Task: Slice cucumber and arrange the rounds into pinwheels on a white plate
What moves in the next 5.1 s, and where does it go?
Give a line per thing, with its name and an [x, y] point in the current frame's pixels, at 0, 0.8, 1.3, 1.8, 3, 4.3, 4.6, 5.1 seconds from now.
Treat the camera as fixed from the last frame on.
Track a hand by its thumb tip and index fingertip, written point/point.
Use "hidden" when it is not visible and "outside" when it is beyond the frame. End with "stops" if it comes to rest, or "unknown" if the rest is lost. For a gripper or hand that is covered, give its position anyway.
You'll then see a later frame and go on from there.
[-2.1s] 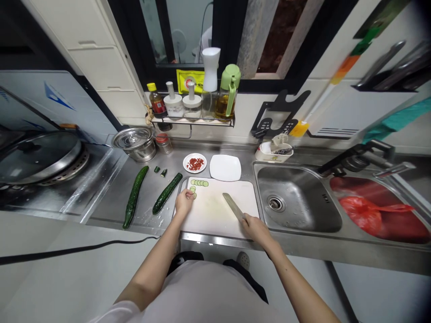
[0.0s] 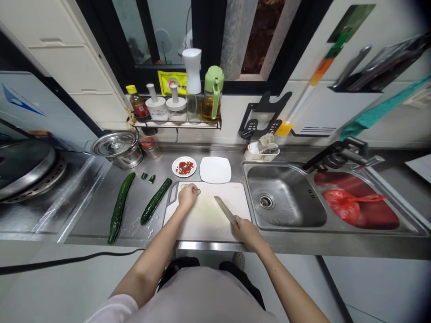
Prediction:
kitchen knife: [227, 211] [218, 216] [213, 218] [213, 218] [211, 215] [213, 218] [214, 220] [225, 214]
cucumber slice: [198, 191] [198, 204] stops
left hand: [197, 191]/[197, 191] [194, 204]/[195, 202] [193, 203]/[194, 202] [193, 203]/[194, 202] [193, 203]/[194, 201] [193, 203]/[194, 201] [193, 203]/[194, 201] [197, 205]/[197, 203]
right hand: [235, 221]/[234, 223] [228, 225]/[228, 227] [224, 227]/[224, 229] [224, 227]/[223, 228] [221, 225]/[220, 225] [225, 229]/[222, 228] [227, 232]/[224, 230] [233, 226]/[234, 227]

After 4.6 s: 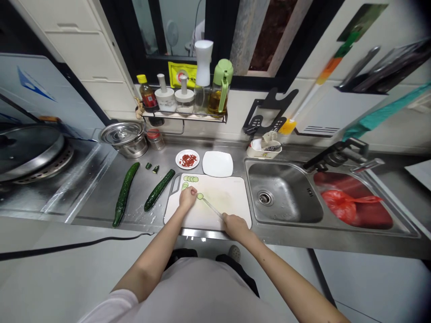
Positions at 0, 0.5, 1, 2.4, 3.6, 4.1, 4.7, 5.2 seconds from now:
kitchen knife: [215, 210] [226, 205] [228, 201] [226, 200] [217, 206] stops
cucumber slice: [200, 196] [201, 195] [187, 193] hidden [184, 191] stops
cucumber slice: [196, 179] [196, 179] [196, 179] [197, 178] [202, 195] stops
left hand: [195, 194]/[196, 192] [199, 196]/[199, 194] [185, 193]/[185, 192] [196, 179]/[198, 178] [198, 193]/[199, 191] stops
right hand: [227, 221]/[225, 220] [233, 216]/[234, 218] [234, 211]/[235, 214] [234, 211]/[234, 213] [227, 216]/[227, 218] [226, 216]/[225, 218] stops

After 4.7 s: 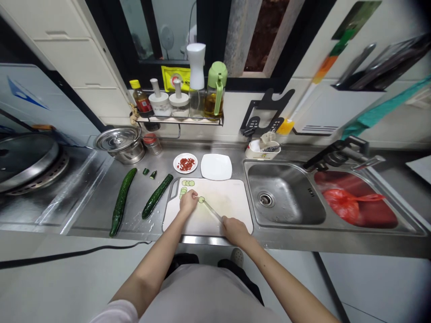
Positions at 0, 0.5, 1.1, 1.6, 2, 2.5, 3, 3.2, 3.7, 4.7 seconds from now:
kitchen knife: [215, 212] [214, 211] [212, 211] [212, 211] [213, 211] [216, 214] [220, 212] [226, 203] stops
cucumber slice: [201, 199] [201, 200] [202, 200] [201, 200] [201, 200] [201, 200] [202, 200] [202, 199] [202, 200] [182, 200]
left hand: [196, 198]/[197, 196] [196, 198]/[197, 196] [197, 198]/[197, 196] [197, 198]/[197, 196] [197, 198]/[197, 196] [196, 198]/[197, 196] [197, 198]/[198, 196] [200, 197]/[199, 195] [199, 200]/[201, 198] [179, 200]/[180, 197]
right hand: [226, 224]/[224, 224] [225, 222]/[222, 222] [223, 220]/[221, 220] [224, 221]/[221, 220] [226, 223]/[222, 221] [230, 227]/[226, 226] [231, 223]/[230, 223] [233, 214]/[234, 214] stops

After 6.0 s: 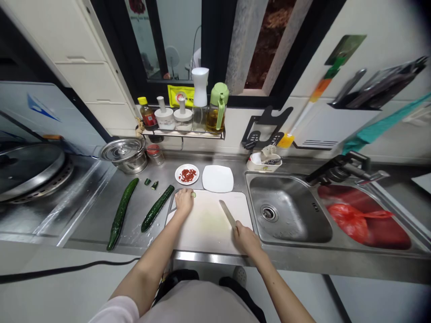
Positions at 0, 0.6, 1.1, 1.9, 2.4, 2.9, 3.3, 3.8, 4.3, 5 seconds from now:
kitchen knife: [229, 215] [227, 215] [216, 223] [216, 222] [215, 222] [214, 221] [214, 221] [214, 222] [216, 224] [225, 220]
cucumber slice: [193, 195] [204, 210] stops
left hand: [192, 195]/[193, 193] [202, 209]/[202, 208] stops
right hand: [236, 227]/[235, 228] [236, 228]/[235, 228] [227, 234]/[226, 235] [227, 234]/[226, 234] [227, 233]/[225, 231] [227, 233]/[223, 230] [226, 232]/[223, 229] [228, 233]/[223, 230] [230, 237]/[226, 234] [234, 233]/[233, 233]

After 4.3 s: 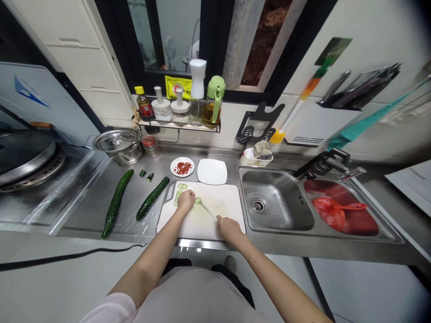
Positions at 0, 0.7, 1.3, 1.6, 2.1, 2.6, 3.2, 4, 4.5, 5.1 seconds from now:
kitchen knife: [209, 213] [219, 209] [222, 203] [221, 203] [221, 204] [221, 203] [221, 203] [221, 203] [218, 207] [209, 213]
cucumber slice: [198, 201] [199, 200] [198, 201] [179, 205] [176, 205] hidden hidden hidden [175, 206] [175, 206]
cucumber slice: [184, 187] [184, 187] [184, 187] [184, 187] [184, 187] [184, 187] [185, 186] [186, 187] [198, 201] [198, 202]
left hand: [194, 198]/[194, 196] [196, 197]/[196, 196] [194, 200]/[195, 199] [176, 204]/[176, 202] [172, 205]/[174, 203] [181, 190]/[181, 185] [183, 187]/[183, 184] [184, 187]/[186, 185] [192, 201]/[195, 198] [192, 199]/[194, 197]
right hand: [223, 224]/[219, 222] [226, 221]/[226, 221] [228, 215]/[228, 215] [227, 214]/[227, 215] [227, 214]/[227, 215] [227, 214]/[226, 215] [227, 215]/[226, 215] [227, 215]/[227, 216] [226, 217]/[226, 218] [220, 224]/[218, 225]

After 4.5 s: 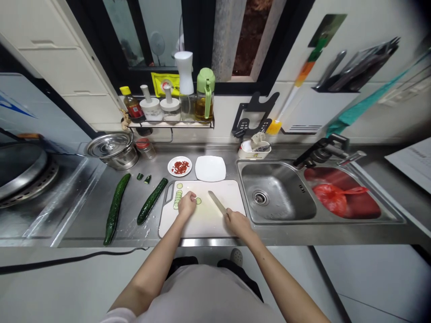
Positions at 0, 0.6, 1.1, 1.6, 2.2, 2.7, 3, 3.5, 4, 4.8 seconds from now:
kitchen knife: [219, 204] [210, 211] [210, 211] [209, 211] [208, 210] [208, 210] [209, 212] [213, 216] [225, 205] [223, 201]
cucumber slice: [198, 200] [198, 201] [198, 200] [198, 201] [198, 201] [198, 201] [198, 201] [198, 201] [198, 200] [177, 208]
left hand: [192, 200]/[195, 197] [192, 198]/[194, 195] [192, 198]/[194, 195] [192, 198]/[193, 195] [192, 198]/[194, 195] [193, 198]/[194, 195] [193, 198]/[194, 195] [194, 198]/[194, 195] [197, 200]/[197, 198] [174, 207]/[175, 205]
right hand: [227, 214]/[227, 214] [221, 221]/[220, 222] [221, 221]/[220, 222] [221, 222]/[218, 221] [220, 220]/[217, 219] [219, 220]/[217, 219] [222, 222]/[219, 222] [227, 228]/[224, 227] [232, 216]/[231, 215] [229, 210]/[230, 211]

